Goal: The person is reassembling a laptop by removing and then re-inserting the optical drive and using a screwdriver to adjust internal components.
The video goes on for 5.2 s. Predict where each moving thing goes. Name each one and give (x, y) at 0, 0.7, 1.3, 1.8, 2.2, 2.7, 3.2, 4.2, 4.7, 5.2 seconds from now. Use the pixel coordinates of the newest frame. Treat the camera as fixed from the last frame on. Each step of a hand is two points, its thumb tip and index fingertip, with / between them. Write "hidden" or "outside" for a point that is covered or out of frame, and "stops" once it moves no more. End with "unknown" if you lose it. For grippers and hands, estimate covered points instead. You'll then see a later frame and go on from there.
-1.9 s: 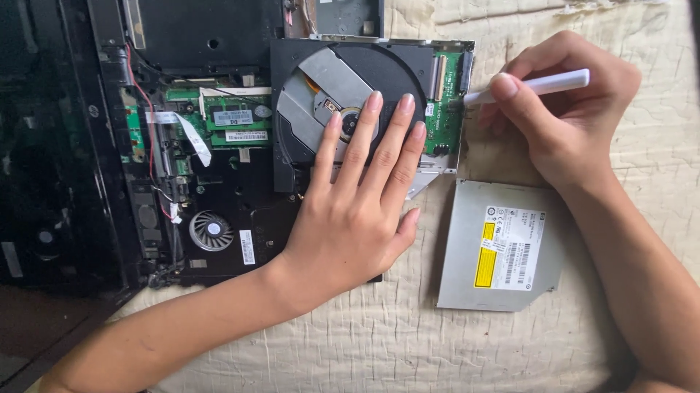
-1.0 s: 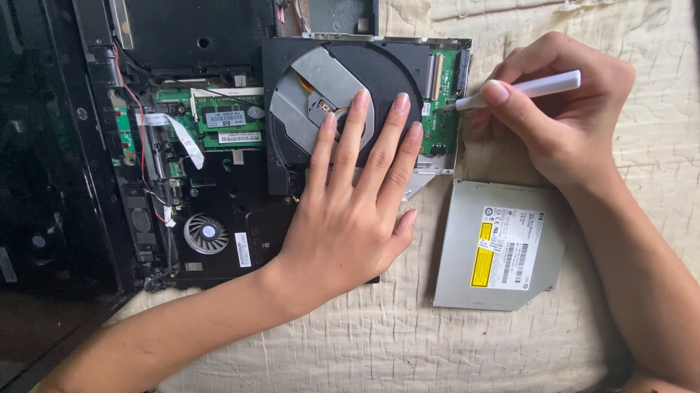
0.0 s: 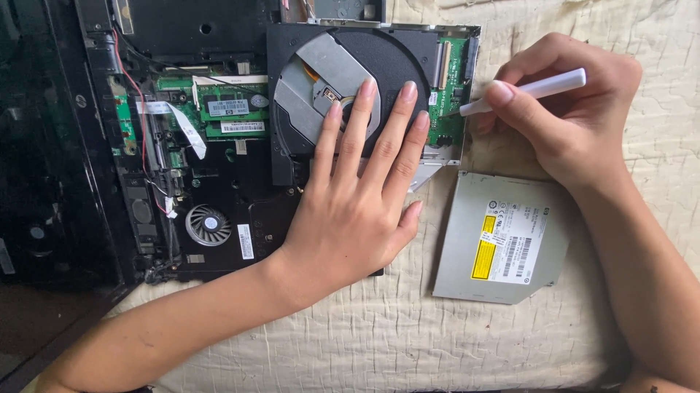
small white screwdriver: (520, 94) (519, 124) (517, 126) (516, 133) stops
right hand: (488, 91)/(502, 95) (491, 119)/(504, 118) (490, 120)/(501, 121) (496, 120)/(505, 129) (495, 119)/(504, 130) (494, 123)/(502, 130) stops

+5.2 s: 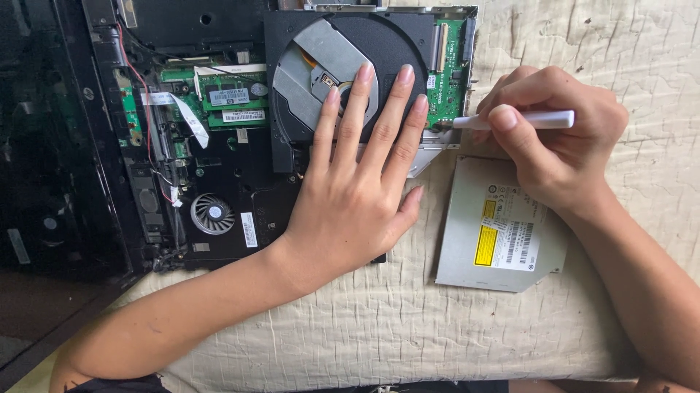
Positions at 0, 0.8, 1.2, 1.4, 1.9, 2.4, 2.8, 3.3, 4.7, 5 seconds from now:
small white screwdriver: (510, 121) (510, 122) (510, 123) (511, 124) (511, 137) (511, 134) (522, 118) (517, 108) (511, 117) (507, 117)
right hand: (489, 110)/(499, 115) (492, 112)/(499, 114) (495, 112)/(501, 118) (495, 112)/(502, 119) (491, 119)/(502, 129) (492, 113)/(500, 127) (487, 96)/(542, 70) (477, 91)/(497, 91) (472, 108)/(465, 92) (479, 120)/(464, 89)

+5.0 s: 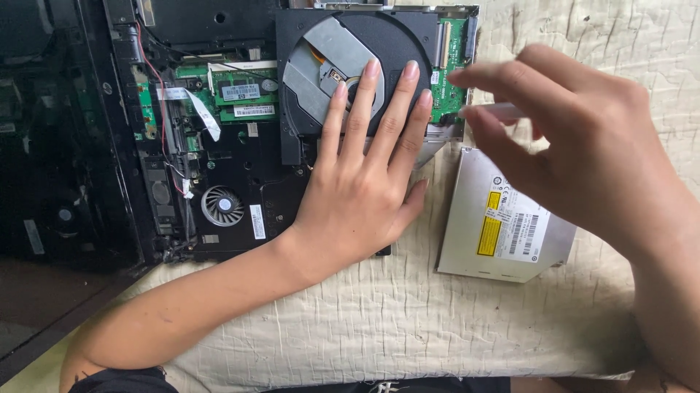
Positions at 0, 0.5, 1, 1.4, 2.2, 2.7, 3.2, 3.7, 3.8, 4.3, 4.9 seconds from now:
small white screwdriver: (507, 111) (503, 115) (512, 116) (514, 113) (519, 105) (510, 105) (520, 98) (520, 103) (509, 105) stops
right hand: (480, 115)/(465, 85) (473, 113)/(466, 95) (475, 114)/(487, 94) (482, 102)/(489, 94) (477, 92)/(491, 103) (468, 101)/(476, 103) (499, 101)/(483, 75) (495, 103)/(483, 90) (493, 104)/(477, 94) (479, 87)/(462, 75) (492, 97)/(475, 73)

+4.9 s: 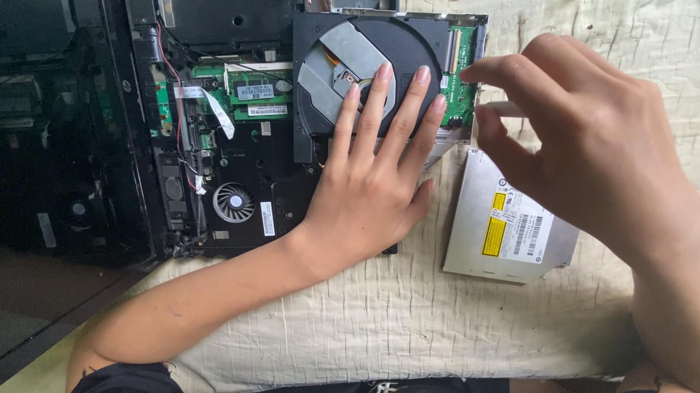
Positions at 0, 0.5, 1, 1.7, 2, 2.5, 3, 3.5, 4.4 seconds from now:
small white screwdriver: (510, 109) (515, 101) (515, 100) (516, 100) (528, 85) (509, 85) (506, 89) (479, 83) (493, 80)
right hand: (497, 101)/(482, 78) (497, 93)/(490, 90) (495, 92)/(486, 86) (498, 97)/(476, 67) (496, 68)/(494, 47) (505, 84)/(481, 56) (498, 80)/(479, 27) (497, 72)/(474, 48) (496, 64)/(468, 42)

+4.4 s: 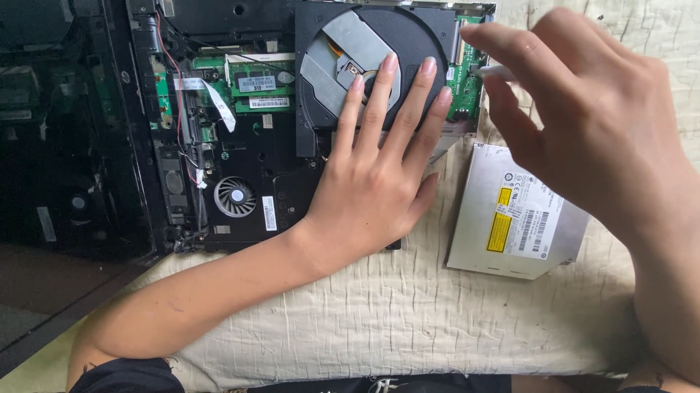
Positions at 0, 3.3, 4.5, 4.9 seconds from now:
small white screwdriver: (503, 73) (624, 75) (692, 77) (665, 119)
silver metal drive cover with yellow label: (517, 211) (517, 211) (543, 256) (462, 101)
left hand: (438, 171)/(445, 90) (472, 234)/(536, 222) (466, 306)/(542, 235) (416, 175)/(447, 70)
right hand: (506, 56)/(477, 33) (624, 78)/(614, 102) (659, 58)/(665, 40) (606, 124)/(668, 36)

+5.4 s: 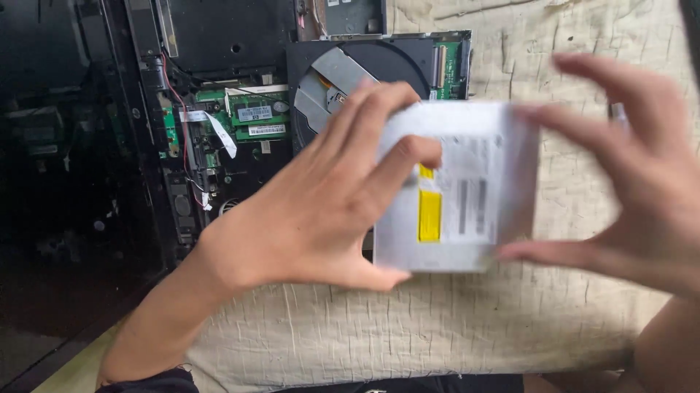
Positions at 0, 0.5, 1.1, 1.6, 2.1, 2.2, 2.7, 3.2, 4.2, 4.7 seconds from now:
silver metal drive cover with yellow label: (455, 186) (464, 98) (398, 114) (400, 106) (408, 104) (403, 104) (404, 102) (399, 102) (388, 107) (389, 101)
open black optical drive with green circuit board: (378, 103) (378, 103) (378, 103) (378, 103) (378, 103) (378, 103) (376, 107) (378, 108) (366, 109) (363, 107)
left hand: (401, 259)/(419, 149) (423, 245)/(409, 59) (301, 154)/(316, 56) (302, 150)/(318, 69) (399, 148)/(372, 58) (397, 152)/(372, 61) (376, 141)/(412, 77) (386, 148)/(411, 77) (422, 187)/(435, 80) (429, 179)/(433, 75)
right hand: (503, 256)/(529, 113) (481, 181)/(438, 22) (420, 204)/(358, 81) (429, 197)/(368, 77) (439, 177)/(389, 83) (468, 90)/(453, 47) unknown

